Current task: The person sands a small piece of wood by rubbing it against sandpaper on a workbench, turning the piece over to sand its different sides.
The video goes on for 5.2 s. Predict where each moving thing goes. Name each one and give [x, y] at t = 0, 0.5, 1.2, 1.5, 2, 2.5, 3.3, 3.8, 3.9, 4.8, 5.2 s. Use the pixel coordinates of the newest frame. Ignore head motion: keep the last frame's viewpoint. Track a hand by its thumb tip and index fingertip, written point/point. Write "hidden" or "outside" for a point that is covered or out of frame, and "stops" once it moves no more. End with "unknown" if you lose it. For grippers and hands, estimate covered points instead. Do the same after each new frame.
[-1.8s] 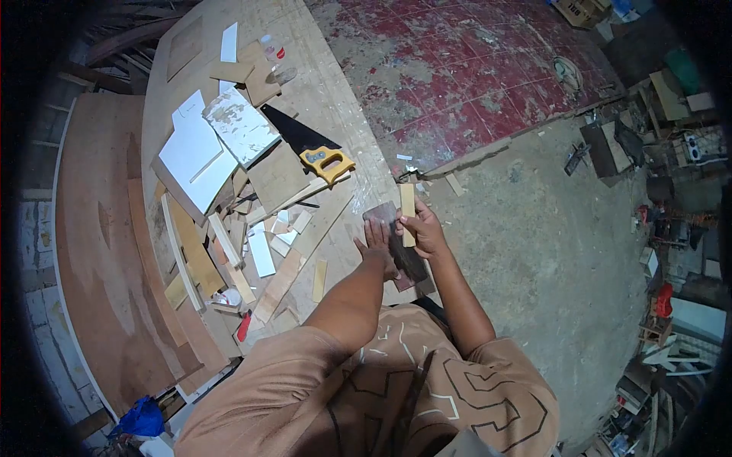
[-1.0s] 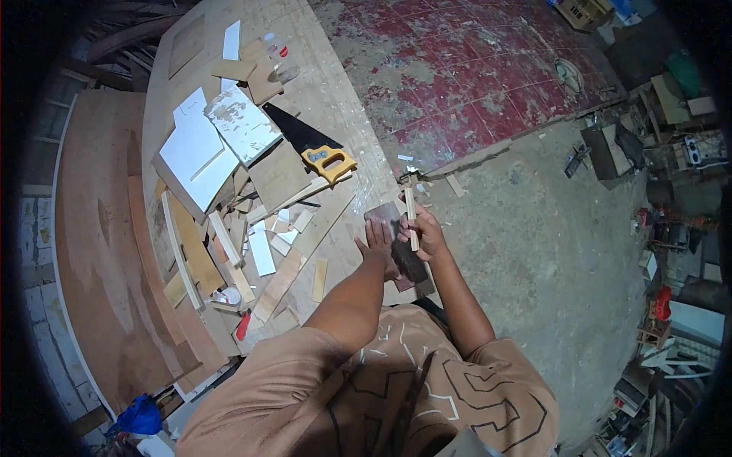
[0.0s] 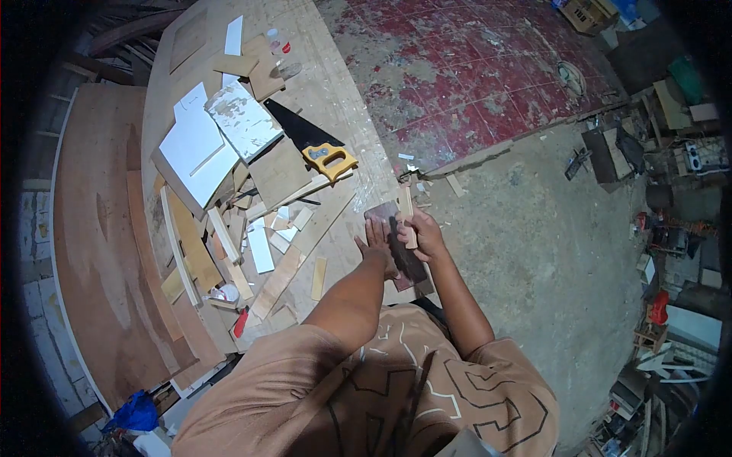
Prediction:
small light wood strip: [407, 217] [404, 219] [405, 241] [406, 241] [395, 213] [391, 208] [390, 201] [394, 210] [388, 205] [409, 247] [391, 208]
right hand: [405, 218]/[398, 210] [400, 221]/[406, 217] [403, 244]/[409, 243] [404, 247]/[411, 248] [394, 220]/[399, 220] [388, 214]/[395, 215] [388, 207]/[396, 209] [389, 218]/[397, 223] [386, 209]/[393, 213] [407, 254]/[414, 257] [388, 215]/[394, 215]

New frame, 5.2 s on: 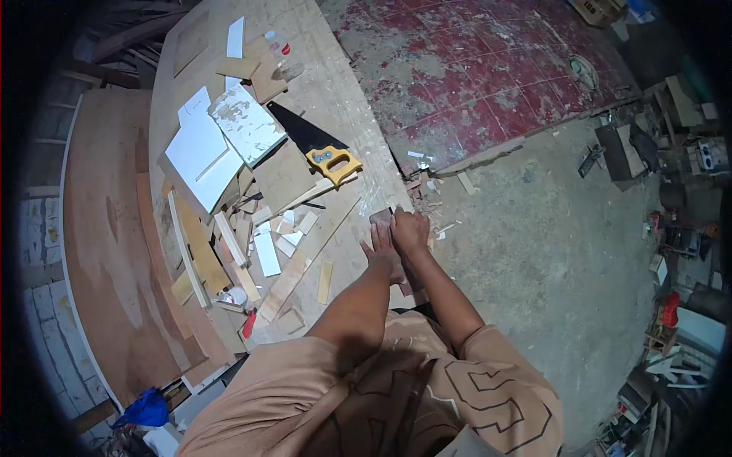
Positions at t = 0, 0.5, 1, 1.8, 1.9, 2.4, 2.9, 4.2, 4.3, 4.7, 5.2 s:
small light wood strip: [397, 211] [402, 238] [417, 256] [403, 222] [396, 205] [402, 236] [417, 262] [409, 244] [397, 215] [418, 263] [401, 226]
right hand: [393, 220]/[400, 219] [404, 247]/[404, 229] [416, 266]/[415, 242] [402, 234]/[401, 208] [394, 215]/[395, 189] [401, 245]/[399, 223] [413, 273]/[415, 248] [410, 257]/[407, 233] [397, 228]/[396, 203] [417, 271]/[414, 248] [400, 234]/[399, 211]

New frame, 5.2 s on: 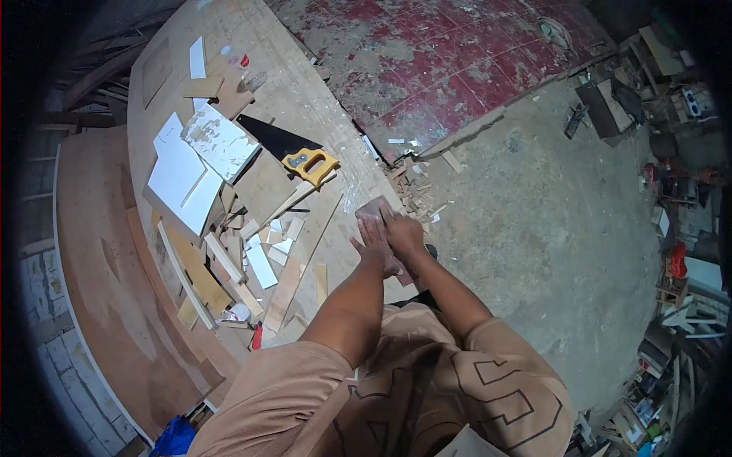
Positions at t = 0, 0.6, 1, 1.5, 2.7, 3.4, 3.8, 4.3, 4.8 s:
small light wood strip: [388, 217] [380, 203] [395, 225] [398, 174] [412, 200] [402, 209] [401, 227] [408, 245] [402, 233]
right hand: [388, 225]/[383, 202] [380, 214]/[376, 189] [397, 237]/[391, 212] [395, 162]/[398, 154] [424, 187]/[395, 179] [397, 213]/[391, 192] [405, 229]/[410, 225] [406, 249]/[417, 249] [398, 237]/[411, 238]

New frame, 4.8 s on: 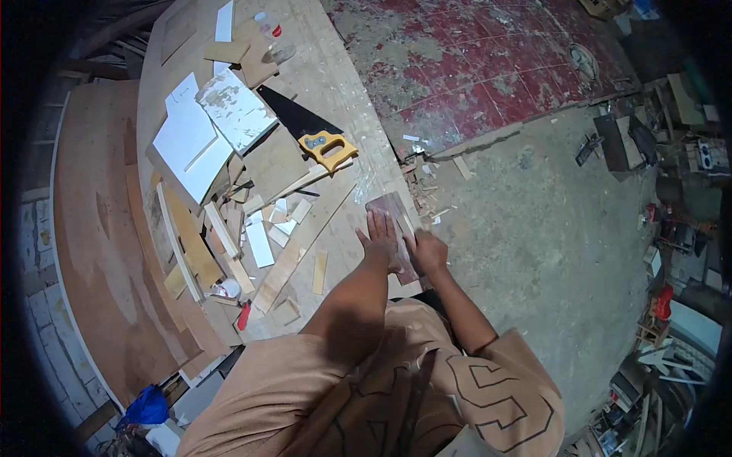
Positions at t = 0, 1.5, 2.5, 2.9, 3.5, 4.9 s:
small light wood strip: [409, 232] [404, 223] [407, 236] [394, 194] [398, 192] [414, 238]
right hand: [405, 236]/[418, 239] [400, 225]/[413, 231] [403, 241]/[416, 246] [392, 197]/[404, 205] [394, 197]/[407, 203] [407, 233]/[420, 241]

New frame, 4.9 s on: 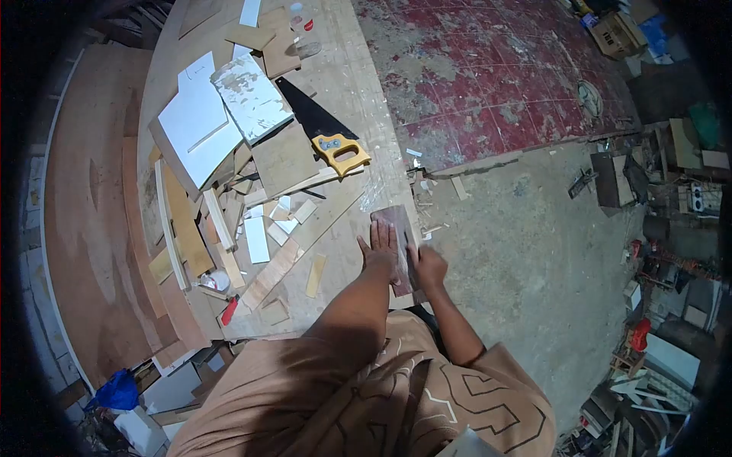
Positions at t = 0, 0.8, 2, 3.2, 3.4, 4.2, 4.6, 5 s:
small light wood strip: [415, 251] [434, 198] [441, 220] [414, 239] [411, 247] [410, 242] [406, 217] [407, 255]
right hand: [409, 246]/[420, 255] [436, 193]/[432, 186] [456, 218]/[428, 199] [422, 242]/[413, 234] [416, 253]/[407, 249] [408, 245]/[417, 248] [403, 219]/[413, 226] [404, 257]/[415, 263]

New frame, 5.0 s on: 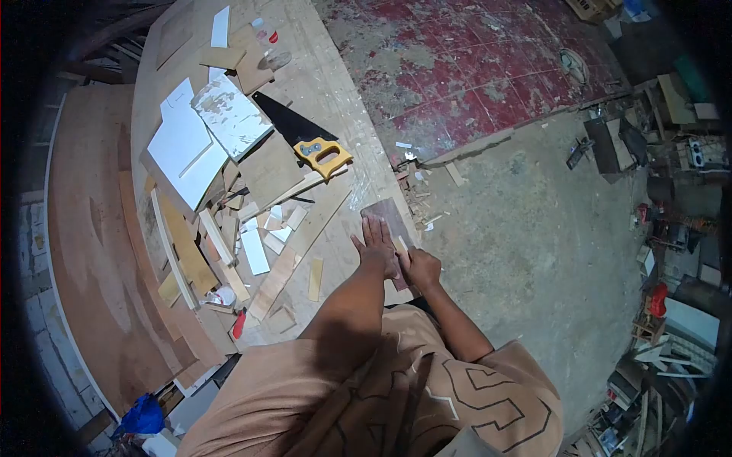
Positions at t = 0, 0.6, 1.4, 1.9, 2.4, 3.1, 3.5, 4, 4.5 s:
small light wood strip: [403, 248] [405, 245] [397, 202] [400, 243] [402, 251] [399, 238] [401, 238] [394, 210] [394, 206]
right hand: [399, 250]/[411, 255] [400, 249]/[410, 254] [393, 205]/[404, 212] [398, 249]/[399, 238] [397, 253]/[400, 247] [395, 242]/[397, 227] [397, 240]/[399, 226] [390, 215]/[392, 199] [392, 214]/[394, 197]

